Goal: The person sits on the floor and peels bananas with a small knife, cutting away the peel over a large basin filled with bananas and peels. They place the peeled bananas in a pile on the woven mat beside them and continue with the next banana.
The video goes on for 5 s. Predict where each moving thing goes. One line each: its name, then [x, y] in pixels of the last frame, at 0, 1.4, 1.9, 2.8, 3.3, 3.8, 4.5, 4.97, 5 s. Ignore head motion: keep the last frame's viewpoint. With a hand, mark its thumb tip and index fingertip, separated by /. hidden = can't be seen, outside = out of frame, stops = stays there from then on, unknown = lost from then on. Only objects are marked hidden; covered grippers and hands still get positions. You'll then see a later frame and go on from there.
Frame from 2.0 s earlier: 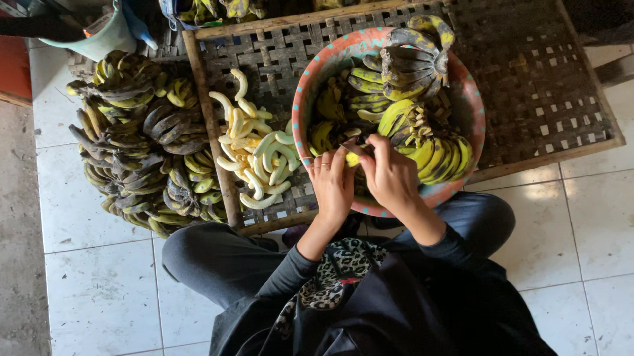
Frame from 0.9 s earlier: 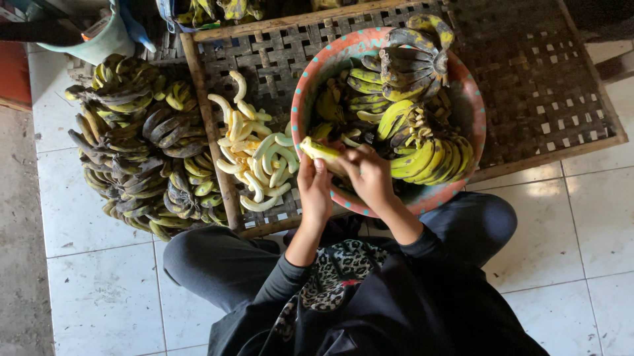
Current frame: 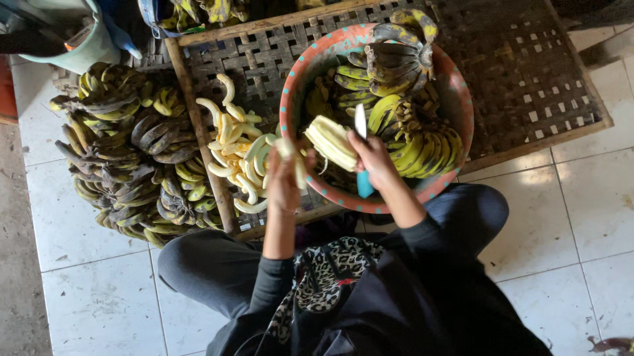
small knife with turquoise handle: [363, 150] [349, 163] [367, 153] [364, 157] [372, 155] [352, 157] [345, 166] [382, 151] [382, 154]
small banana: [293, 161] [266, 153] [266, 153] [266, 153] [266, 153] [266, 153] [266, 153] hidden hidden
small banana: hidden [342, 152] [328, 172] [321, 157] [331, 154] [326, 158] [324, 161] [248, 167] [243, 166]
left hand: [290, 157]/[281, 137] [346, 167]/[340, 138] [333, 166]/[332, 150] [320, 167]/[315, 134] [326, 161]/[321, 145] [330, 164]/[323, 152] [324, 162]/[319, 146] [242, 162]/[236, 150] [235, 162]/[225, 151]
right hand: [346, 135]/[341, 152] [353, 168]/[352, 139] [371, 136]/[357, 143] [346, 147]/[344, 159] [360, 144]/[361, 157] [330, 161]/[332, 147] [322, 166]/[326, 152] [365, 148]/[368, 147] [368, 151]/[373, 150]

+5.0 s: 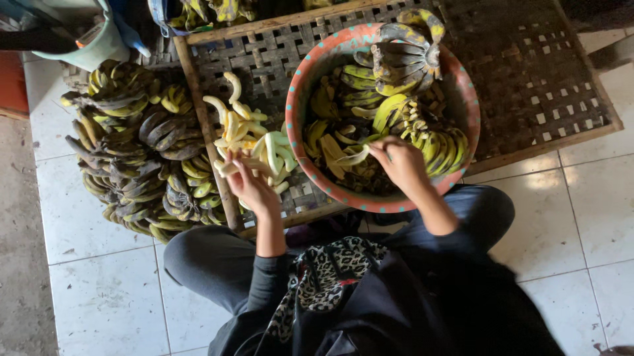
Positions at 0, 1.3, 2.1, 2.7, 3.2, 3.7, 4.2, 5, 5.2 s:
small knife with turquoise handle: [386, 154] [352, 169] [392, 146] [358, 176] [376, 155] [356, 170] [393, 158] [456, 137] [399, 161]
small banana: [248, 164] [266, 173] stops
small banana: hidden [348, 154] [308, 188] [317, 153] [338, 159] [318, 160] [263, 167] [277, 121] [277, 121]
small banana: hidden hidden hidden hidden hidden hidden hidden [429, 117] [361, 151]
left hand: [240, 160]/[231, 149] [353, 170]/[341, 132] [337, 182]/[317, 160] [310, 159]/[317, 131] [333, 164]/[325, 148] [328, 153]/[323, 142] [268, 151]/[250, 140] [339, 156]/[328, 133] [377, 159]/[367, 133]
right hand: [373, 150]/[378, 150] [355, 172]/[358, 138] [390, 123]/[382, 134] [333, 176]/[337, 168] [360, 145]/[356, 151] [350, 147]/[345, 157] [352, 141]/[352, 133] [434, 133]/[436, 122] [381, 165]/[383, 146]

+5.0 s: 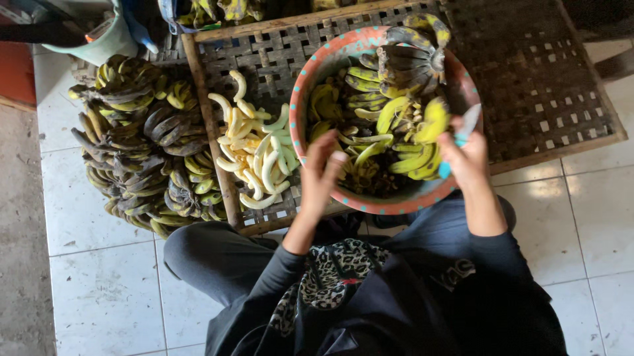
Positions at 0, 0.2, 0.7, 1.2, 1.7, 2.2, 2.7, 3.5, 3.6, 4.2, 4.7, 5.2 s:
small knife with turquoise handle: [459, 141] [401, 163] [360, 156] [366, 158] [372, 164] [368, 163] [363, 163] [410, 166] [431, 170] [462, 141] [364, 157] [355, 148]
small banana: [433, 121] [365, 153] [353, 153] [337, 172] [311, 159] [324, 159] [324, 157] [255, 142] [265, 138] stops
small banana: hidden hidden hidden hidden hidden hidden hidden hidden hidden [437, 128] [360, 151] [345, 159]
left hand: [341, 157]/[331, 134] [379, 161]/[370, 135] [352, 162]/[346, 141] [343, 170]/[337, 157] [307, 163]/[294, 132] [334, 166]/[319, 139] [332, 163]/[321, 139] [270, 150]/[238, 139] [271, 151]/[245, 139] [335, 157]/[329, 139] [354, 165]/[354, 139] [342, 167]/[347, 150]
right hand: [437, 137]/[439, 127] [383, 167]/[385, 148] [361, 160]/[366, 140] [373, 154]/[365, 157] [352, 162]/[356, 146] [350, 157]/[347, 159] [353, 148]/[348, 156] [386, 171]/[393, 165] [405, 168]/[404, 164] [446, 134]/[431, 124] [370, 162]/[373, 137] [366, 151]/[368, 149]

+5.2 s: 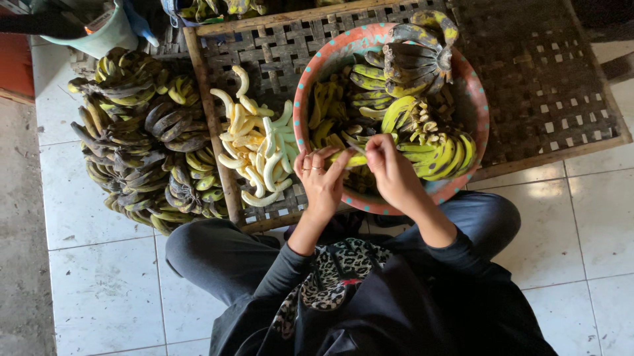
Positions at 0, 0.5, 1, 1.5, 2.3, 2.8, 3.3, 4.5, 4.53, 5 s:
small knife with turquoise handle: [359, 146] [384, 134] [358, 174] [374, 158] [368, 170] [465, 178] [504, 124] [353, 161] [353, 160] [382, 145]
small banana: [349, 158] [290, 172] [315, 156] [333, 150] [323, 164] [257, 147] [267, 151] stops
small banana: hidden hidden hidden hidden hidden hidden [484, 111] [354, 153] [354, 153] [319, 173]
left hand: [345, 166]/[350, 149] [292, 185]/[277, 150] [327, 164]/[315, 134] [328, 164]/[318, 139] [318, 156]/[317, 137] [258, 146]/[236, 132] [310, 151]/[312, 138] [349, 164]/[351, 139] [349, 165]/[351, 141] [317, 184]/[303, 146]
right hand: [370, 150]/[371, 148] [386, 125]/[385, 148] [338, 168]/[342, 163] [358, 146]/[356, 159] [367, 140]/[362, 146] [431, 172]/[430, 164] [500, 101]/[487, 98] [352, 166]/[362, 149] [355, 165]/[363, 151] [379, 144]/[387, 147]

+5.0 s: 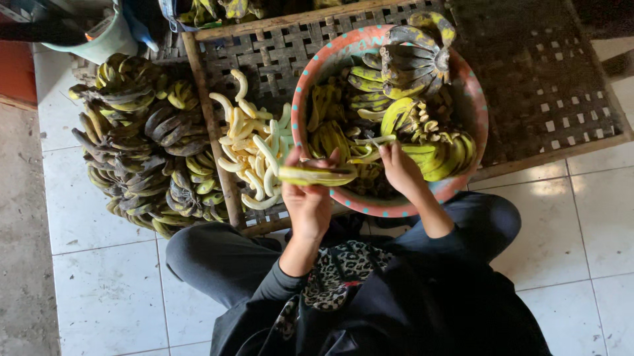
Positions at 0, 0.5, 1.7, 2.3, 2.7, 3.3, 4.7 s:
small knife with turquoise handle: [381, 146] hidden [378, 156] [354, 149] [477, 158] [461, 128] [360, 162]
small banana: [317, 176] [329, 158] [347, 168] [244, 181] [263, 191] [297, 209] [297, 209]
small banana: hidden hidden hidden hidden hidden [439, 132] [306, 184]
left hand: [316, 187]/[302, 149] [324, 162]/[322, 133] [343, 162]/[355, 145] [251, 166]/[237, 155] [292, 156]/[281, 142] [407, 169]/[394, 134] [300, 197]/[282, 157]
right hand: [379, 145]/[386, 148] [349, 172]/[353, 165] [364, 146]/[364, 146] [354, 157]/[360, 146] [445, 167]/[431, 158] [441, 128]/[433, 117] [361, 157]/[366, 159]

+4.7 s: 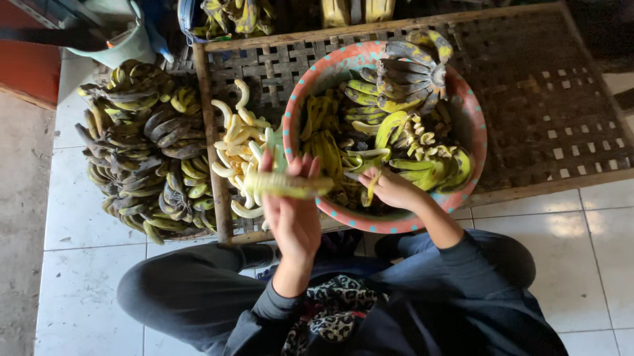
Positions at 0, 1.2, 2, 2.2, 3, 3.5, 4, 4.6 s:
small knife with turquoise handle: [359, 178] [380, 162] [386, 156] [403, 160] [464, 172] [427, 162] [360, 173] [362, 151]
small banana: [288, 185] [340, 158] [318, 170] [255, 159] [251, 216] stops
small banana: hidden hidden hidden hidden [426, 177] [399, 153] [361, 165] [354, 174]
left hand: [283, 200]/[271, 160] [336, 165]/[327, 145] [320, 177]/[316, 148] [275, 164]/[255, 150] [301, 164]/[302, 155] [380, 173]/[371, 145] [359, 179]/[358, 149] [356, 177]/[349, 162]
right hand: [359, 173]/[365, 176] [364, 149]/[363, 157] [374, 136]/[369, 144] [357, 177]/[360, 170] [446, 178]/[439, 165] [407, 150]/[405, 156] [361, 175]/[369, 153] [368, 149]/[367, 161]

